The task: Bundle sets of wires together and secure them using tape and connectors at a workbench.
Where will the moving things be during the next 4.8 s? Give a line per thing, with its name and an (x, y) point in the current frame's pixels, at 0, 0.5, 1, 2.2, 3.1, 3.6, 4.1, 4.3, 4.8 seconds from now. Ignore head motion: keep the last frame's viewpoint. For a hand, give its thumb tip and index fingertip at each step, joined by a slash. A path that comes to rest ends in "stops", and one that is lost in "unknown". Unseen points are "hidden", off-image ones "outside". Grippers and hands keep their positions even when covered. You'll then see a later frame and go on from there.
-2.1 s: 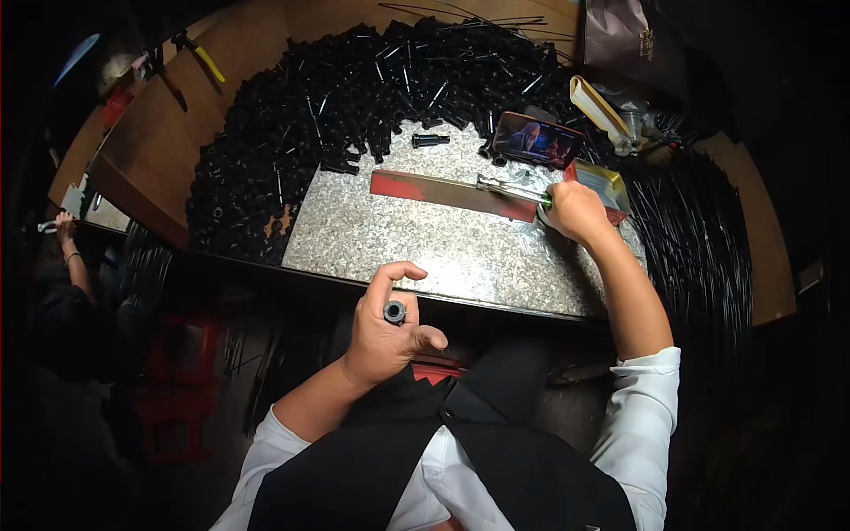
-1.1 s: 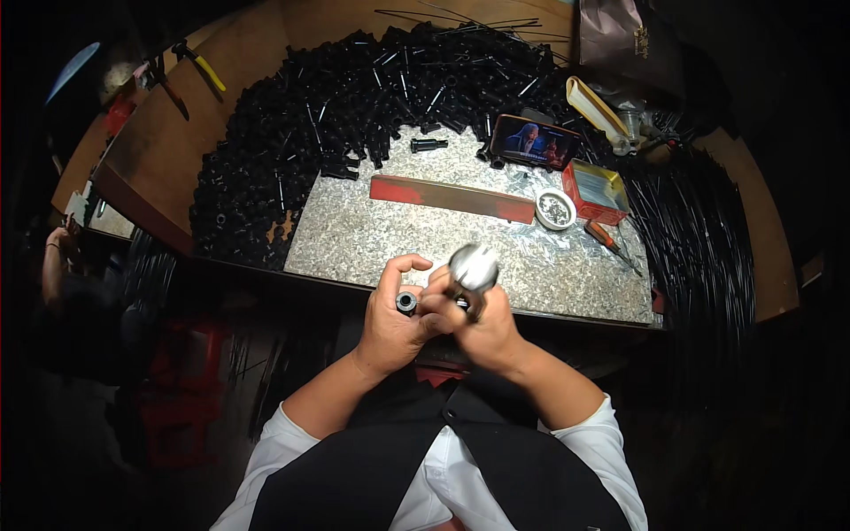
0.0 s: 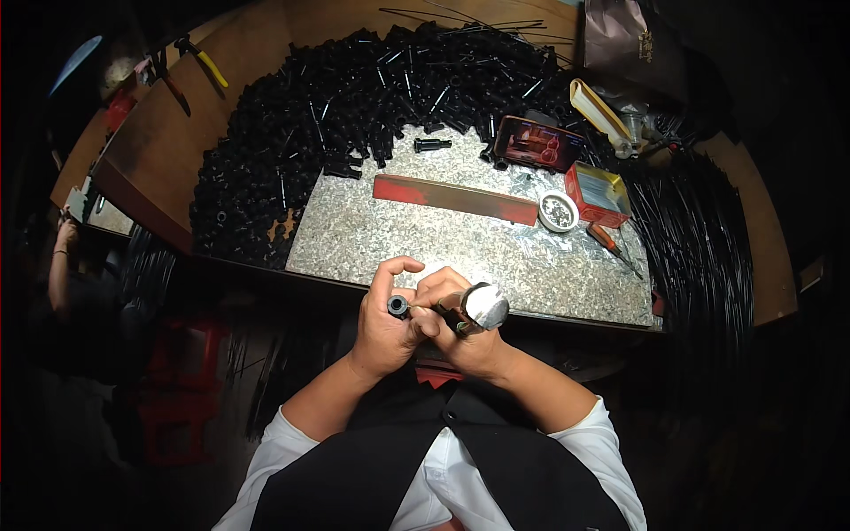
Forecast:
green-handled pincers: (475, 311) (420, 288) (459, 316) (459, 314) (457, 318) (457, 323) (452, 330) (457, 331) (479, 290)
black rib bundle with tubular connector: (398, 307) (397, 310) (369, 299) (389, 297) (393, 295) (395, 297) (388, 307) (391, 308) (335, 275)
left hand: (442, 329)/(416, 266) (445, 344)/(413, 265) (412, 322)/(391, 260) (447, 320)/(413, 269) (444, 312)/(416, 265) (445, 317)/(418, 276) (439, 332)/(419, 284) (441, 327)/(423, 293) (336, 275)/(347, 220)
right hand: (419, 317)/(420, 299) (409, 323)/(424, 301) (505, 342)/(471, 285) (503, 321)/(474, 285) (506, 344)/(473, 298) (509, 344)/(475, 302) (507, 346)/(472, 309) (508, 347)/(473, 309) (503, 327)/(495, 270)

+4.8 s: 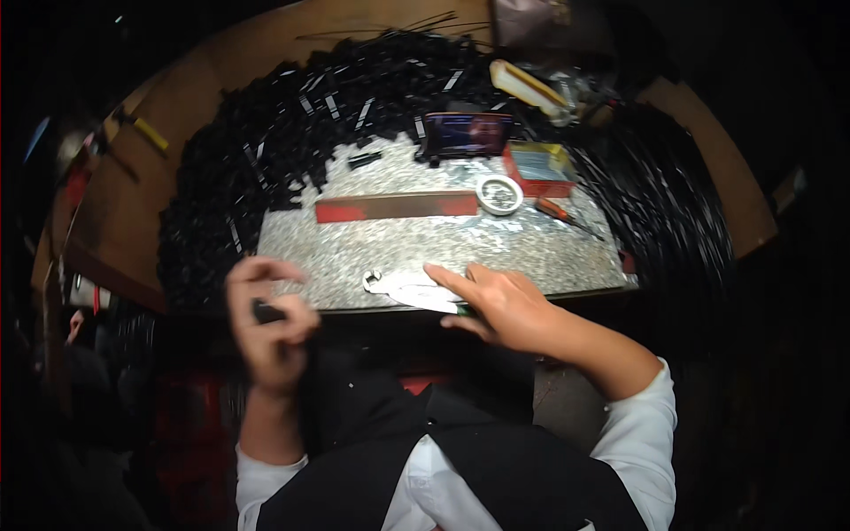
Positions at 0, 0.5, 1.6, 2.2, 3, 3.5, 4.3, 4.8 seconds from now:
green-handled pincers: (422, 292) (469, 257) stops
black rib bundle with tubular connector: (268, 313) (72, 372) hidden hidden hidden hidden hidden hidden
bundle of thin black wire ribs: hidden hidden (674, 199) (706, 162) (702, 105) (468, 145) (323, 212) (323, 198)
left hand: (263, 314)/(272, 257) (70, 332)/(84, 301) (306, 346)/(290, 343) (321, 346)/(307, 337) (382, 365)/(378, 331) (495, 222)/(371, 119) (331, 167)/(336, 168) (366, 186)/(367, 181)
right hand: (458, 323)/(434, 269) (615, 221)/(619, 199) (680, 201)/(684, 201) (704, 166)/(707, 165) (717, 132)/(714, 113) (491, 141)/(490, 115) (513, 238)/(514, 242) (618, 207)/(623, 211)

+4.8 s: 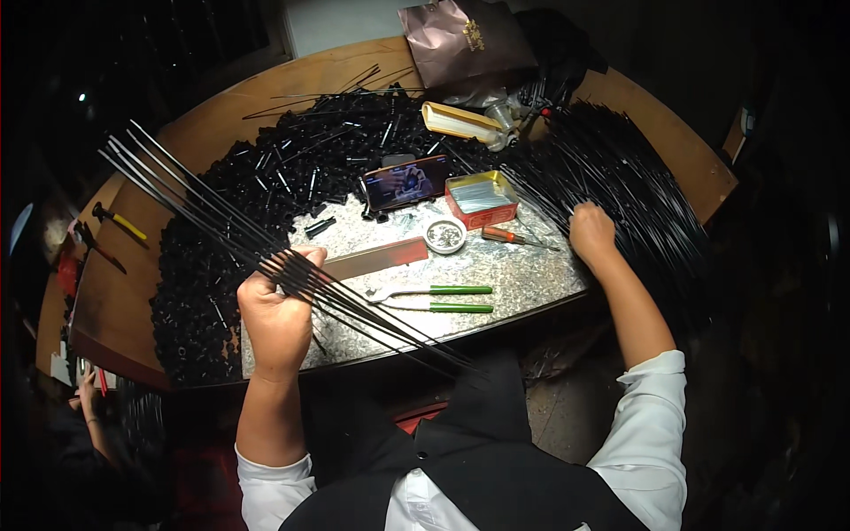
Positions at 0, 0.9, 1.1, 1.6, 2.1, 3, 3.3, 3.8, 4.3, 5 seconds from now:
bundle of thin black wire ribs: (286, 272) (291, 273) (314, 260) (306, 267) (326, 335) (355, 310) (355, 312) (355, 312) (360, 309) (362, 306)
left hand: (318, 257)/(319, 252) (335, 273)/(334, 254) (345, 265)/(345, 252) (314, 253)/(318, 241) (331, 407)/(333, 339) (391, 381)/(377, 324) (378, 358)/(373, 320) (386, 378)/(368, 324) (381, 372)/(377, 323) (384, 365)/(382, 321)
right hand: (575, 216)/(581, 218) (390, 327)/(378, 333) (396, 338)/(382, 346) (396, 373)/(393, 384) (389, 383)/(394, 385) (450, 309)/(447, 280) (375, 386)/(359, 350) (382, 376)/(368, 365) (384, 295)/(378, 269) (346, 277)/(362, 241)

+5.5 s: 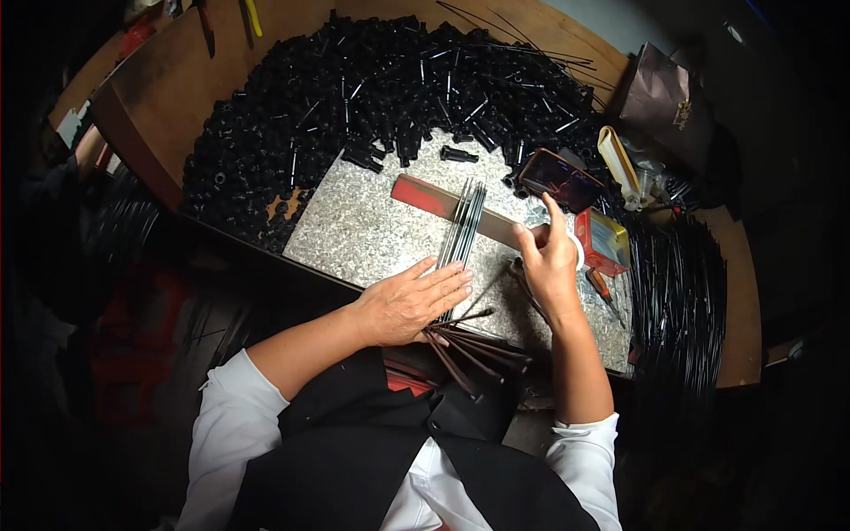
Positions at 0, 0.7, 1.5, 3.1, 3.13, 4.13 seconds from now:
left hand: (443, 342)/(466, 287) (435, 326)/(456, 274) (437, 333)/(463, 286) (438, 335)/(460, 270) stops
right hand: (520, 229)/(545, 196) (449, 345)/(448, 310) (513, 297)/(517, 278) (606, 227)/(604, 216) (598, 224)/(593, 209) (513, 207)/(498, 188)

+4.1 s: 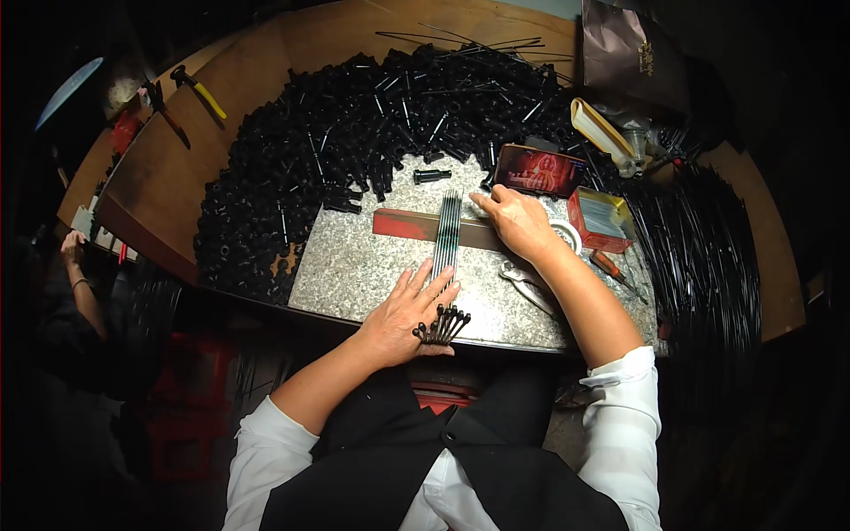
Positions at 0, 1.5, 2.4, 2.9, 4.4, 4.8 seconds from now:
right hand: (496, 211)/(478, 196) (494, 210)/(475, 197) (496, 209)/(490, 204) (486, 202)/(475, 194) (514, 207)/(500, 194) (498, 209)/(481, 193)

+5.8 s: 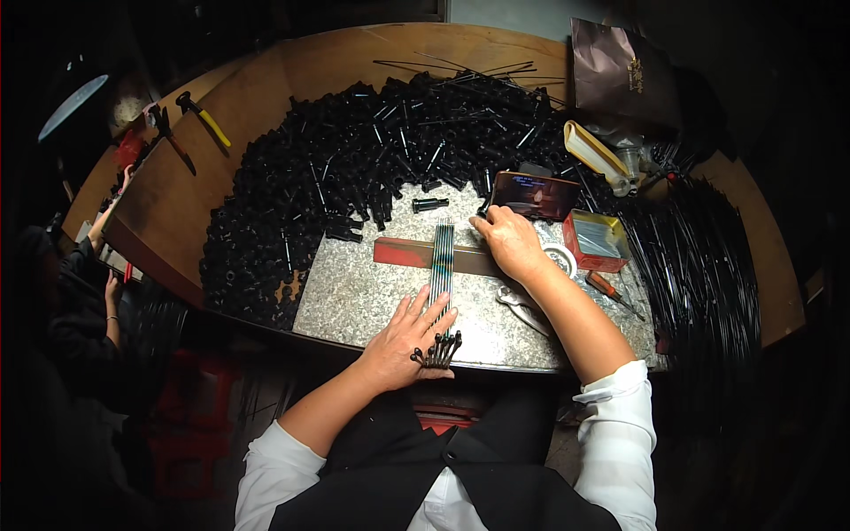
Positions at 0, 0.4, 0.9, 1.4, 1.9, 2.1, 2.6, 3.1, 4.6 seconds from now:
right hand: (490, 232)/(475, 219) (486, 233)/(478, 223) (484, 232)/(476, 223) (483, 231)/(470, 218) (481, 232)/(474, 223) (480, 231)/(474, 223) (478, 231)/(469, 221) (507, 218)/(482, 195) (513, 367)/(483, 346)

